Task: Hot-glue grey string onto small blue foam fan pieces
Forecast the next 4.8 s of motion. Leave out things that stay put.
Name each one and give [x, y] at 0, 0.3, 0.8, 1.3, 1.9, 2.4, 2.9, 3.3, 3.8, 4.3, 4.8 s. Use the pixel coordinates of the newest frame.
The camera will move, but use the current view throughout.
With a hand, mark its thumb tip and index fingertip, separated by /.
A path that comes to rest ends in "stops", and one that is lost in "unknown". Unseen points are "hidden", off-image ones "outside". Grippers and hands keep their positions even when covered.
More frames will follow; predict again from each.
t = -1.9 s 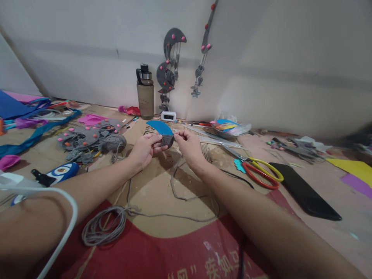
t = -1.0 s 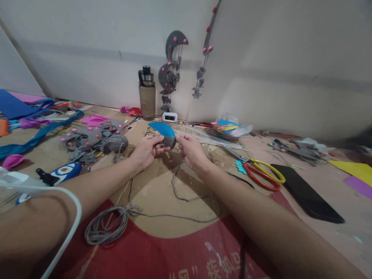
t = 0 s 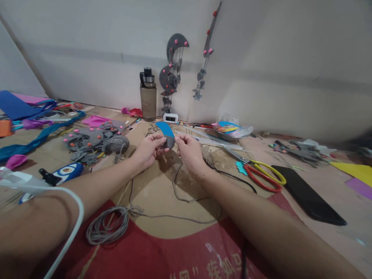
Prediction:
blue foam crescent partly wrapped in grey string: [167, 132] [168, 132] [170, 129] [175, 131] [162, 128] [163, 129] [162, 130] [158, 132] [162, 129] stops
blue hot glue gun: hidden hidden [195, 143] [195, 143] [195, 143] [188, 143] [211, 121] [181, 135] [175, 138] stops
left hand: [167, 139]/[163, 138] [177, 148]/[168, 139] [172, 142]/[167, 138] [168, 137]/[166, 137] [156, 131]/[152, 136] [155, 133]/[152, 134] stops
right hand: [175, 137]/[175, 140] [175, 137]/[173, 140] [172, 139]/[169, 140] [171, 141]/[166, 139] [160, 152]/[158, 154] [190, 148]/[195, 149] [199, 136]/[200, 130] [179, 146]/[177, 141] [176, 149]/[176, 141] [176, 149]/[174, 140] [177, 149]/[176, 137]

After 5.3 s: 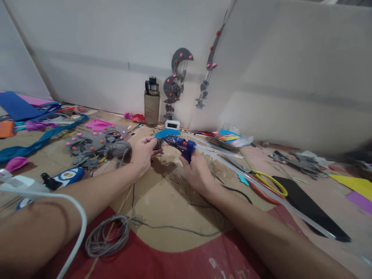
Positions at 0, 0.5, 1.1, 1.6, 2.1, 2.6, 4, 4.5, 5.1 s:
blue foam crescent partly wrapped in grey string: [164, 135] [162, 134] [166, 135] [167, 135] [171, 135] [172, 136] [176, 137] stops
blue hot glue gun: [184, 145] [186, 145] [194, 149] [207, 159] stops
left hand: [159, 138]/[157, 140] [156, 138]/[155, 138] [159, 138]/[156, 138] [160, 138]/[157, 139] [163, 139]/[160, 139] [163, 139]/[160, 139] [166, 141]/[164, 140] [164, 140]/[162, 140] [165, 140]/[168, 139]
right hand: [182, 156]/[181, 147] [183, 155]/[183, 147] [191, 155]/[193, 158] [178, 150]/[181, 147] unknown

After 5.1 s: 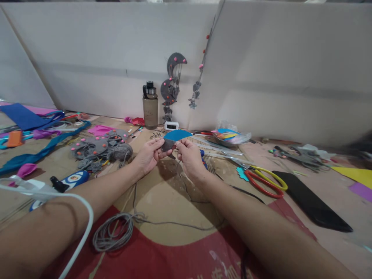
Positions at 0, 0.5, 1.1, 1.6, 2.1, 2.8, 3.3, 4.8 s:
blue foam crescent partly wrapped in grey string: [174, 136] [173, 138] [173, 137] [172, 138] [163, 137] [164, 136] [152, 132] [162, 129]
blue hot glue gun: [202, 156] [202, 156] [202, 156] [202, 156] [202, 156] [202, 156] hidden [194, 131]
left hand: [164, 141]/[166, 140] [164, 140]/[164, 140] [164, 141]/[165, 141] [175, 151]/[172, 144] [168, 145]/[163, 146] [167, 142]/[161, 144] [156, 137]/[150, 139] [167, 135]/[162, 137]
right hand: [177, 142]/[177, 145] [176, 142]/[175, 146] [175, 143]/[175, 147] [175, 143]/[172, 144] [171, 148]/[172, 146] [175, 144]/[177, 142] [182, 144]/[182, 149] [187, 145]/[185, 141]

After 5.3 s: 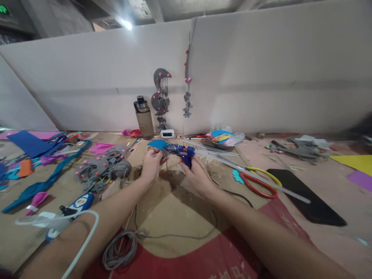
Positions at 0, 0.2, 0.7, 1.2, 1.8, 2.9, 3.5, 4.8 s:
right hand: [182, 161]/[181, 150] [181, 162]/[181, 152] [181, 164]/[179, 155] [183, 163]/[181, 154] [185, 160]/[185, 151] [174, 157]/[178, 152] [178, 147]/[177, 148] [178, 147]/[177, 151]

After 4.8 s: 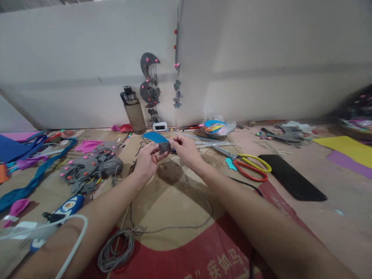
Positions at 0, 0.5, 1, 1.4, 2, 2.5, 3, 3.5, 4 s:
left hand: [159, 145]/[156, 146] [160, 145]/[157, 145] [158, 143]/[159, 144] [158, 142]/[157, 142] [158, 142]/[157, 144] [159, 143]/[158, 144] [158, 143]/[158, 142] [162, 142]/[158, 140] [171, 146]/[162, 141]

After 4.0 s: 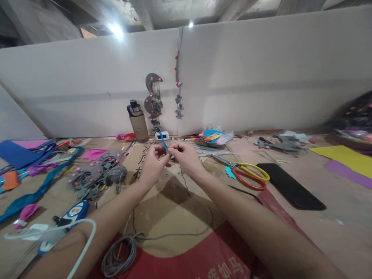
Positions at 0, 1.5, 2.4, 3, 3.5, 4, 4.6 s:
blue foam crescent partly wrapped in grey string: [164, 144] [171, 141] [154, 138] [165, 144] [177, 151] [166, 150] [157, 149]
long grey string: [182, 234] [183, 234] [178, 233] [170, 235] stops
left hand: [173, 154]/[165, 149] [165, 150]/[163, 150] [148, 143]/[147, 146] [158, 150]/[160, 151] [167, 156]/[167, 157] [159, 155]/[158, 157] [153, 154]/[151, 156]
right hand: [170, 148]/[169, 150] [169, 149]/[169, 152] [163, 166]/[160, 170] [185, 149]/[184, 151] [180, 149]/[182, 153] [189, 144]/[186, 149] [191, 163]/[192, 164]

